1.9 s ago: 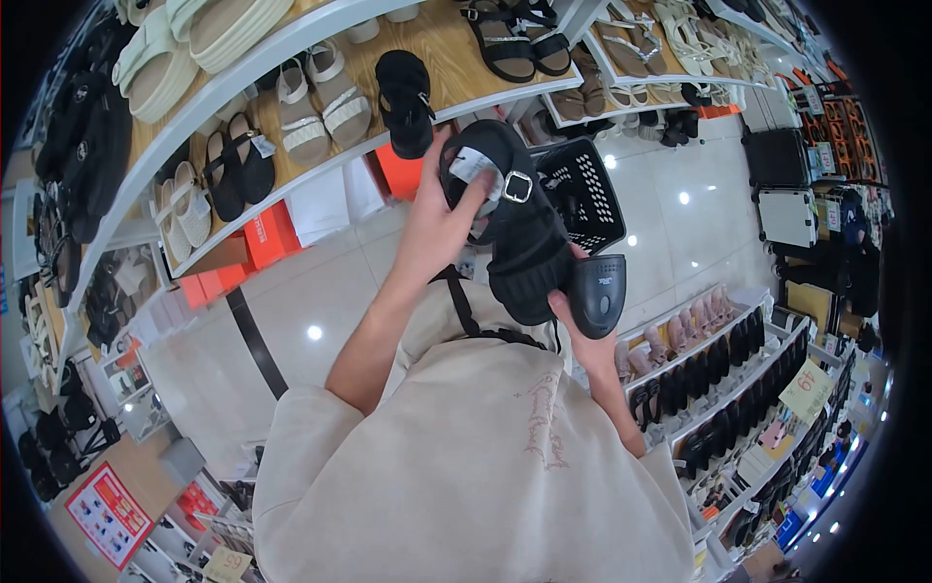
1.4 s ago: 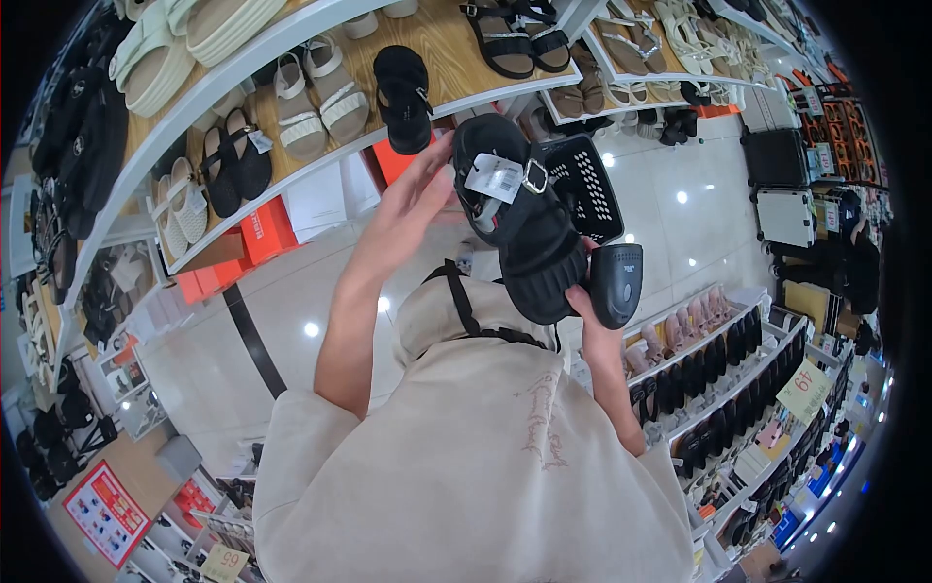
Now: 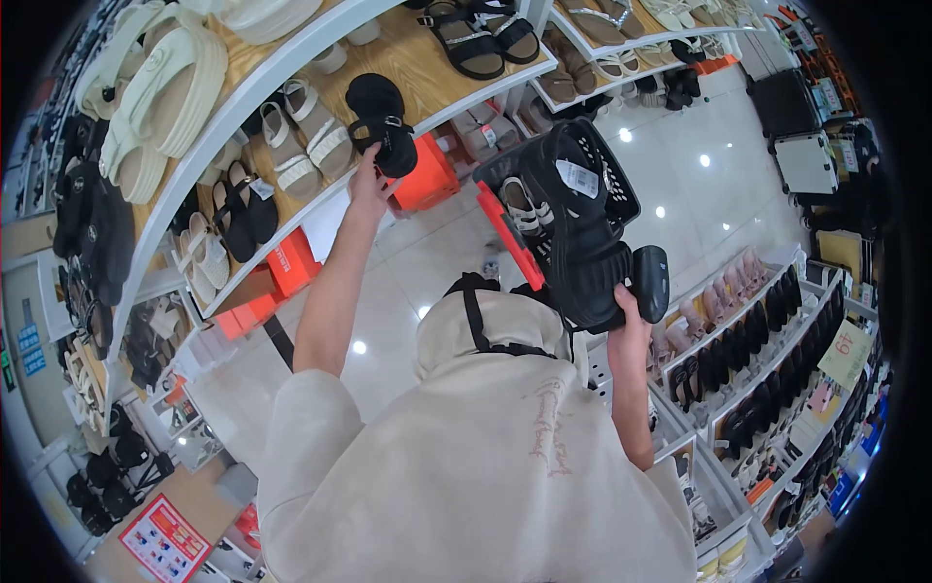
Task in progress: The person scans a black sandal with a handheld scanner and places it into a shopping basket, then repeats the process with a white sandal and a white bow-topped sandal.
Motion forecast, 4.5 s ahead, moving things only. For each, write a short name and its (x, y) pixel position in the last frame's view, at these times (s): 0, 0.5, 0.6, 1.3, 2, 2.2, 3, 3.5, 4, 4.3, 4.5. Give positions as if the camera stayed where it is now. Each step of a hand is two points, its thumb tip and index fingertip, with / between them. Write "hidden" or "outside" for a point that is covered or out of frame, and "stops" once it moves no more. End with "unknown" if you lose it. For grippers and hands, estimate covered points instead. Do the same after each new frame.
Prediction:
black handheld barcode scanner: (651, 283) (688, 305) (692, 304) (720, 313) (715, 293) (709, 280) (695, 223) (693, 218) (660, 197) (669, 188) (675, 226)
black buckle sandal with white tag: (580, 233) (633, 248) (637, 249) (674, 281) (662, 276) (658, 264) (679, 274) (676, 266) (653, 242) (587, 207) (546, 202)
black buckle sandal: (382, 124) (421, 147) (441, 156) (553, 206) stops
left hand: (379, 143)/(376, 151) (422, 160)/(437, 163) (445, 170)/(458, 173) (570, 224)/(566, 228) (580, 233)/(573, 233) (601, 205)/(621, 215) (671, 295)/(657, 262) (663, 304)/(653, 247) (643, 257)/(631, 218) (613, 227)/(593, 216) (566, 219)/(533, 223)
right hand: (621, 287)/(630, 267) (663, 304)/(670, 286) (669, 305)/(675, 288) (700, 316)/(704, 310) (694, 300)/(699, 284) (693, 285)/(696, 269) (699, 248)/(690, 237) (697, 241)/(693, 231) (663, 216)/(663, 207) (661, 205)/(662, 209) (668, 236)/(670, 237)

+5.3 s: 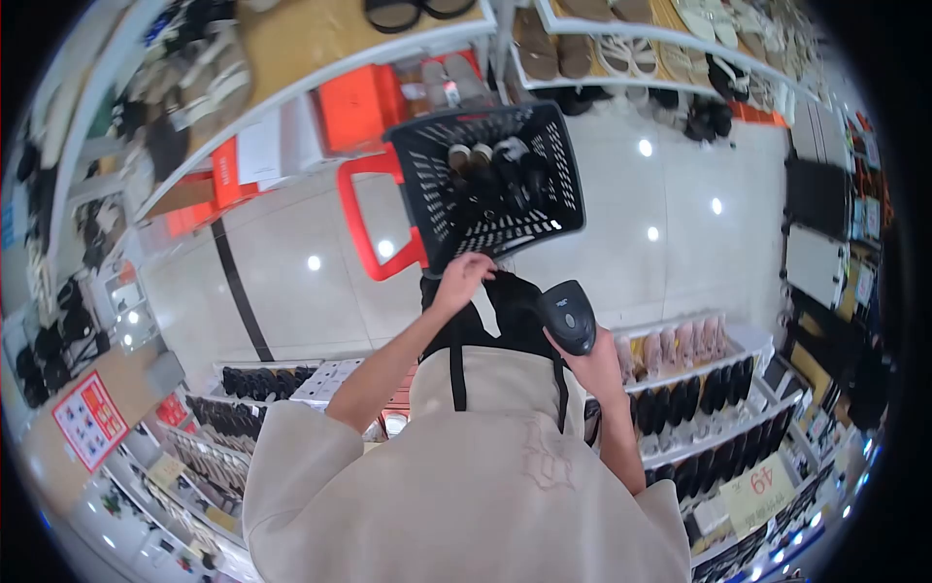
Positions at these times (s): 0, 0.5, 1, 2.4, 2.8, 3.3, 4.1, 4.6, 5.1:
black handheld barcode scanner: (566, 316) (518, 351) (372, 396) (154, 182) (158, 178) (92, 196) (119, 230) (98, 249) (100, 238)
white platform strap sandal: hidden (20, 187) hidden (43, 121) (20, 191) (50, 181) (75, 190) (62, 203) (70, 199)
left hand: (486, 262)/(489, 262) (417, 331)/(421, 325) (303, 373)/(299, 368) unknown
right hand: (553, 332)/(561, 326) (484, 383)/(492, 359) (347, 399)/(347, 376) (148, 219)/(155, 194) (157, 200)/(153, 179) (97, 226)/(86, 171) (120, 228)/(110, 188) (105, 261)/(90, 200) (114, 258)/(88, 200)

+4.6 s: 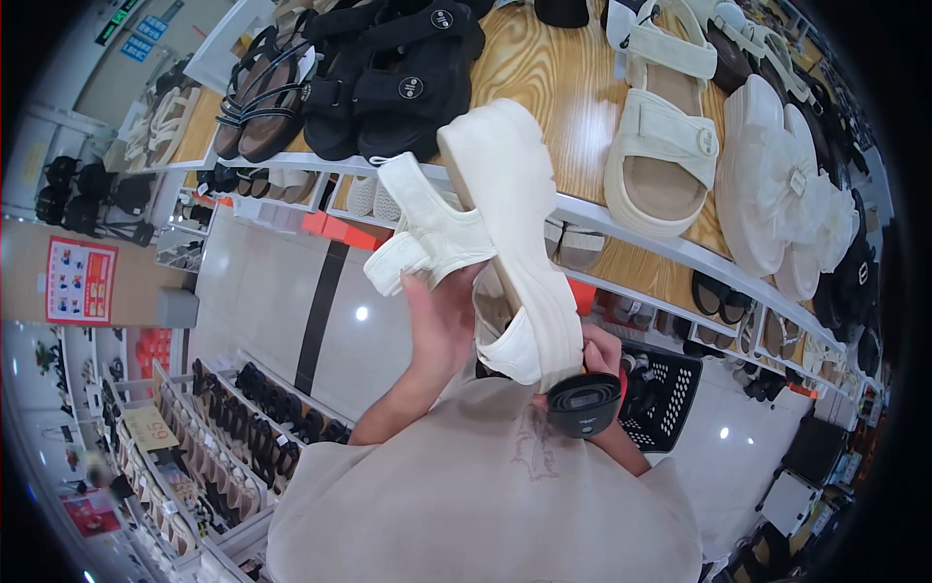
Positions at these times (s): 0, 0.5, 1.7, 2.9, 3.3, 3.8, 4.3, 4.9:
black handheld barcode scanner: (582, 404) (591, 393) (642, 350) (603, 351) (615, 343) (612, 318) (617, 307) (630, 344)
white platform strap sandal: (495, 240) (499, 244) (554, 225) (470, 346) (470, 344) (459, 330) (469, 328) (458, 324)
left hand: (393, 274)/(444, 216) (429, 266)/(454, 224) (464, 234)/(531, 219) (427, 316)/(473, 298) (424, 328)/(467, 315) (414, 316)/(473, 309) (424, 295)/(479, 294) (404, 277)/(477, 266)
right hand: (537, 395)/(581, 326) (528, 387)/(581, 324) (602, 344)/(623, 295) (558, 375)/(571, 320) (555, 377)/(567, 333) (559, 333)/(566, 315) (567, 312)/(572, 301) (571, 369)/(572, 309)

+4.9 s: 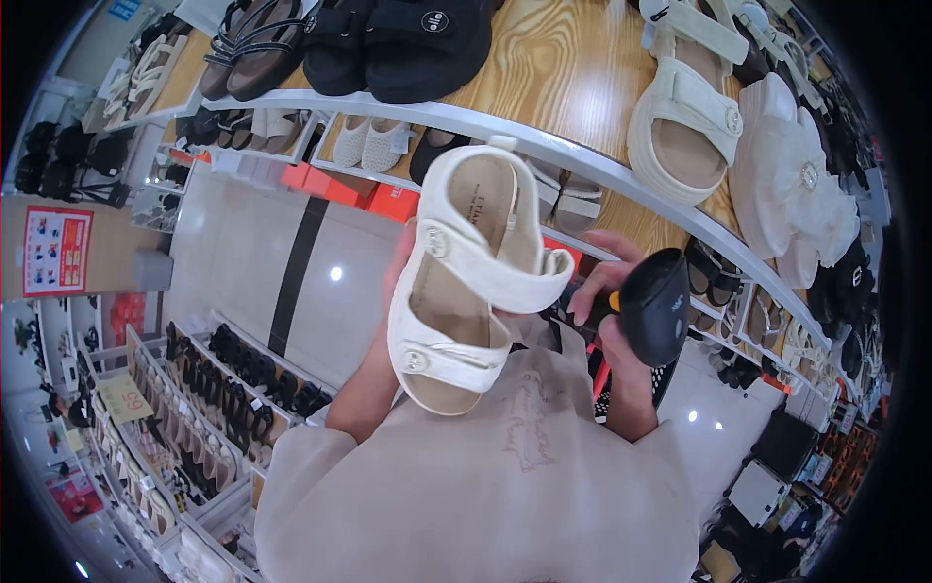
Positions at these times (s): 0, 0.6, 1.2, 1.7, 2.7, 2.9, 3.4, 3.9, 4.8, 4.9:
black handheld barcode scanner: (654, 306) (593, 324) (536, 370) (567, 412) (689, 481) (714, 427) (691, 281) (688, 251) (588, 433) (589, 436)
white platform strap sandal: (463, 277) (433, 343) (403, 359) (450, 353) (550, 411) (525, 292) (564, 65) (573, 49) (561, 83) (561, 83)
white platform strap sandal with tag: (687, 105) (687, 105) (687, 105) (687, 105) (687, 105) (687, 105) (687, 105) (685, 109) (653, 258) (640, 270)
left hand: (408, 221)/(485, 216) (411, 326)/(488, 388) (368, 346)/(431, 356) (366, 378)/(378, 327) (457, 471)/(444, 365) (444, 431)/(418, 313) (575, 167)/(463, 52) (589, 132)/(515, 37) (619, 259)/(638, 259) (602, 292)/(613, 276)
right hand: (592, 328)/(595, 265) (551, 319)/(574, 256) (505, 360)/(505, 322) (548, 394)/(559, 361) (642, 498)/(687, 401) (675, 444)/(694, 343) (643, 274)/(685, 200) (638, 241)/(682, 179) (550, 408)/(553, 386) (555, 411)/(559, 390)

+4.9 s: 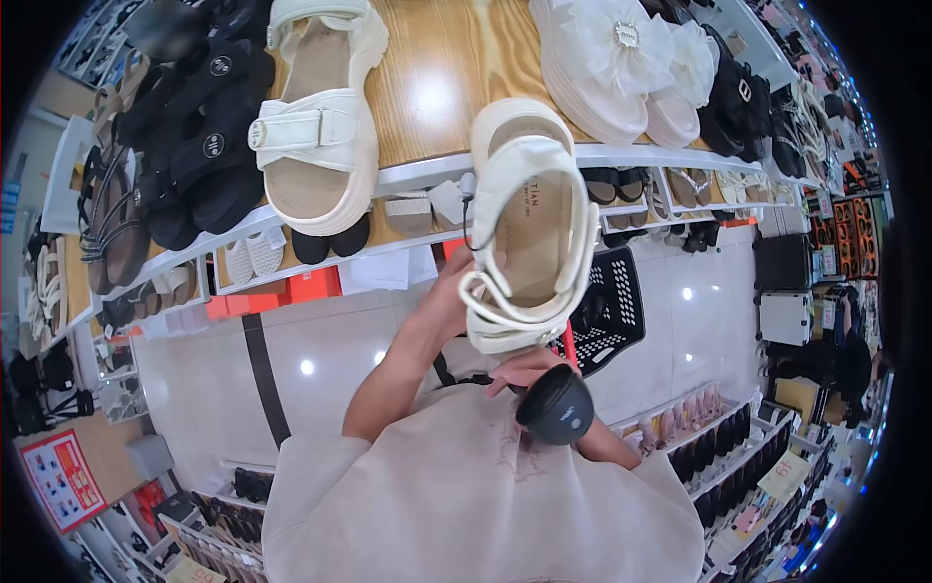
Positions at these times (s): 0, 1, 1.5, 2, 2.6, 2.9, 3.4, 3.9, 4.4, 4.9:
black handheld barcode scanner: (555, 405) (621, 307) (627, 295) (617, 289) (578, 274) (581, 274) (549, 309) (568, 282) (601, 279) (599, 292)
white platform strap sandal with tag: (527, 226) (493, 314) (494, 315) (467, 312) (473, 310) (472, 310) (487, 292) (491, 297) (509, 301) (496, 277)
left hand: (496, 271)/(502, 249) (469, 295)/(517, 318) (479, 290)/(538, 310) (457, 285)/(512, 301) (476, 283)/(503, 289) (475, 285)/(500, 291) (473, 278)/(460, 268) (486, 285)/(456, 275) (499, 311)/(500, 279) (484, 277)/(481, 257)
right hand: (510, 401)/(499, 383) (601, 308)/(591, 266) (598, 303)/(589, 254) (562, 287)/(580, 263) (530, 286)/(540, 269) (534, 284)/(540, 266) (514, 297)/(530, 258) (529, 302)/(539, 275) (555, 295)/(561, 269) (562, 294)/(571, 257)

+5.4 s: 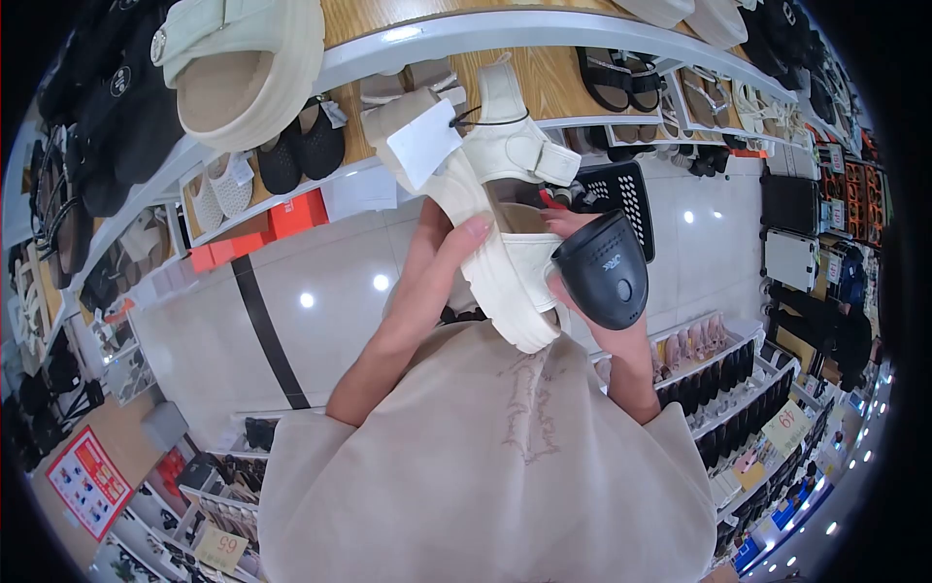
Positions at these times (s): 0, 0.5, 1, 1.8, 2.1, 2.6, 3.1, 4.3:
black handheld barcode scanner: (601, 270) (603, 272) (613, 263) (638, 178) (623, 183) (515, 302) (554, 250) (627, 304)
white platform strap sandal with tag: (484, 204) (474, 232) (481, 230) (480, 268) (472, 266) (420, 220) (415, 209) hidden
left hand: (477, 219)/(469, 187) (431, 200)/(500, 193) (439, 220)/(490, 211) (434, 319)/(440, 242) (428, 318)/(438, 234) (423, 251)/(408, 197) (410, 231)/(408, 196) unknown
right hand: (557, 295)/(557, 231) (546, 290)/(551, 228) (561, 284)/(561, 233) (587, 200)/(581, 170) (561, 214)/(575, 178) (515, 274)/(504, 245) (514, 264)/(508, 211) (592, 313)/(573, 264)

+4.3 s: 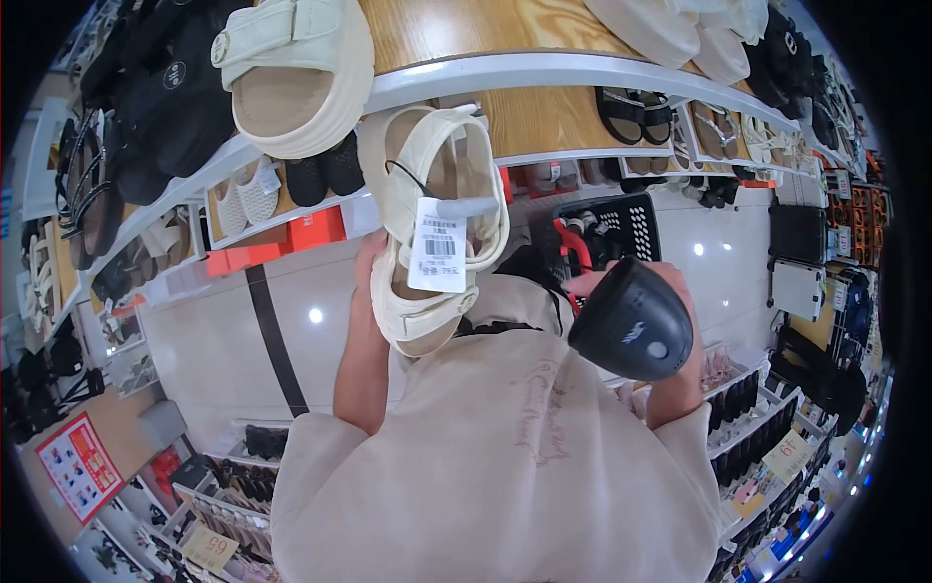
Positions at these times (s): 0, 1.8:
black handheld barcode scanner: (632, 321) (679, 363)
right hand: (600, 329)/(585, 283) (615, 359)/(619, 328)

